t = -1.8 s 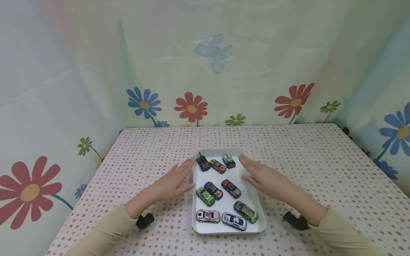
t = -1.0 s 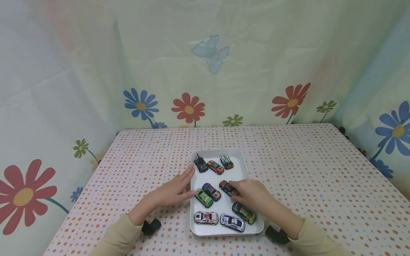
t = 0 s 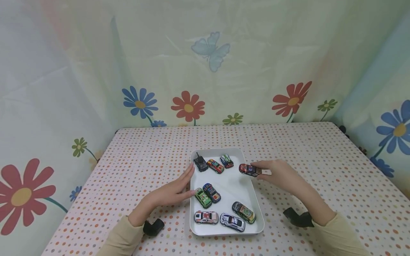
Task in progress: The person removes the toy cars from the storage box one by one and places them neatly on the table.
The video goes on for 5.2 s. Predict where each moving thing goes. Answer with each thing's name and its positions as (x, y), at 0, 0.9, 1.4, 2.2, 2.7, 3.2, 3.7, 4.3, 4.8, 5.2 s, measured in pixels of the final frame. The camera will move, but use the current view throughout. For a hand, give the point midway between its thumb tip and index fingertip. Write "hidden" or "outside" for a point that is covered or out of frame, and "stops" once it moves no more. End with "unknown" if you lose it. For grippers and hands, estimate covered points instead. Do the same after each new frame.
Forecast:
black and red toy car: (249, 170) (258, 176) stops
dark green patterned toy car: (243, 212) (243, 212) (243, 212) (234, 205) (237, 183) (271, 185) (270, 191) (266, 190) (261, 188) (261, 189)
right hand: (263, 172) (270, 177) (260, 186) (247, 205) (251, 185) (283, 188) (283, 193) (280, 194) (272, 193) (263, 168)

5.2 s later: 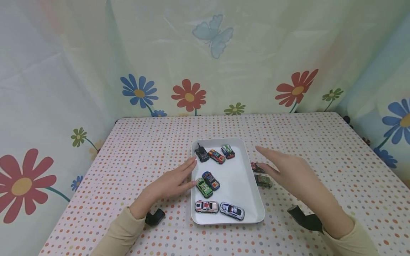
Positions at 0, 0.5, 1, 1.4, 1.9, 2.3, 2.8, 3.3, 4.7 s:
white and blue toy car: (232, 211) (232, 211) (230, 210) (229, 208) (229, 207) (230, 200) (250, 168) (276, 155) (262, 156)
right hand: (266, 160) (239, 193) (243, 215) (246, 210) (247, 208) (247, 198) (263, 170) (289, 157) (266, 155)

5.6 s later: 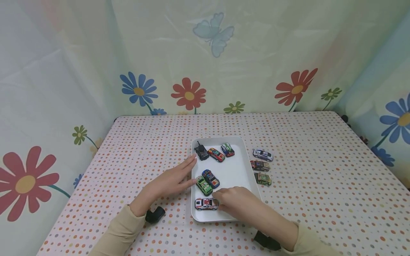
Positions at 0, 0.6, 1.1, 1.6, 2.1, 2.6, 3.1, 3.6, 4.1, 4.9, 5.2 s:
white and red toy car: (206, 204) (205, 204) (205, 204) (230, 169) (272, 146) (293, 156) (292, 159) (290, 159) (286, 158) stops
right hand: (226, 206) (223, 205) (221, 203) (244, 171) (287, 149) (308, 158) (308, 161) (307, 162) (301, 160) (247, 167) (232, 174)

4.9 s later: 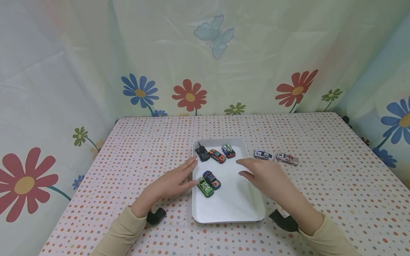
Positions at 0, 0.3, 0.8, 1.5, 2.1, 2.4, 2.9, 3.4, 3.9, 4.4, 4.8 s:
dark blue and orange toy car: (212, 180) (212, 180) (212, 180) (221, 180) (216, 180) (211, 178) (208, 177) (205, 176) (207, 172) (218, 157) (253, 151)
right hand: (248, 168) (233, 175) (225, 183) (238, 190) (234, 184) (228, 178) (225, 180) (220, 177) (221, 172) (235, 157) (269, 152)

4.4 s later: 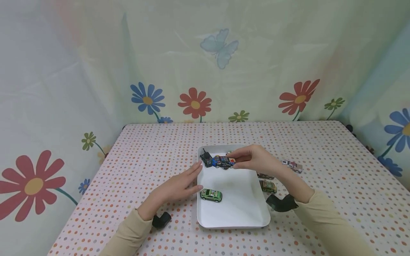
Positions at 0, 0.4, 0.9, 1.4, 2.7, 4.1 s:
dark blue and orange toy car: (223, 162) (257, 156) (287, 169) (298, 178) (291, 177) (291, 177)
right hand: (239, 163) (273, 158) (303, 171) (314, 180) (273, 151) (223, 197)

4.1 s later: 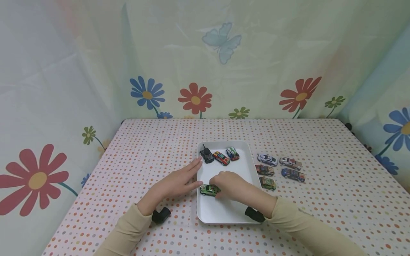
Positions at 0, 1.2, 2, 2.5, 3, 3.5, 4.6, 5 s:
bright green toy car: (209, 190) (215, 177) (270, 160) (306, 178) (306, 188) (303, 189) (296, 187) hidden
right hand: (223, 194) (227, 179) (284, 161) (317, 181) (318, 190) (317, 191) (283, 157) (248, 152)

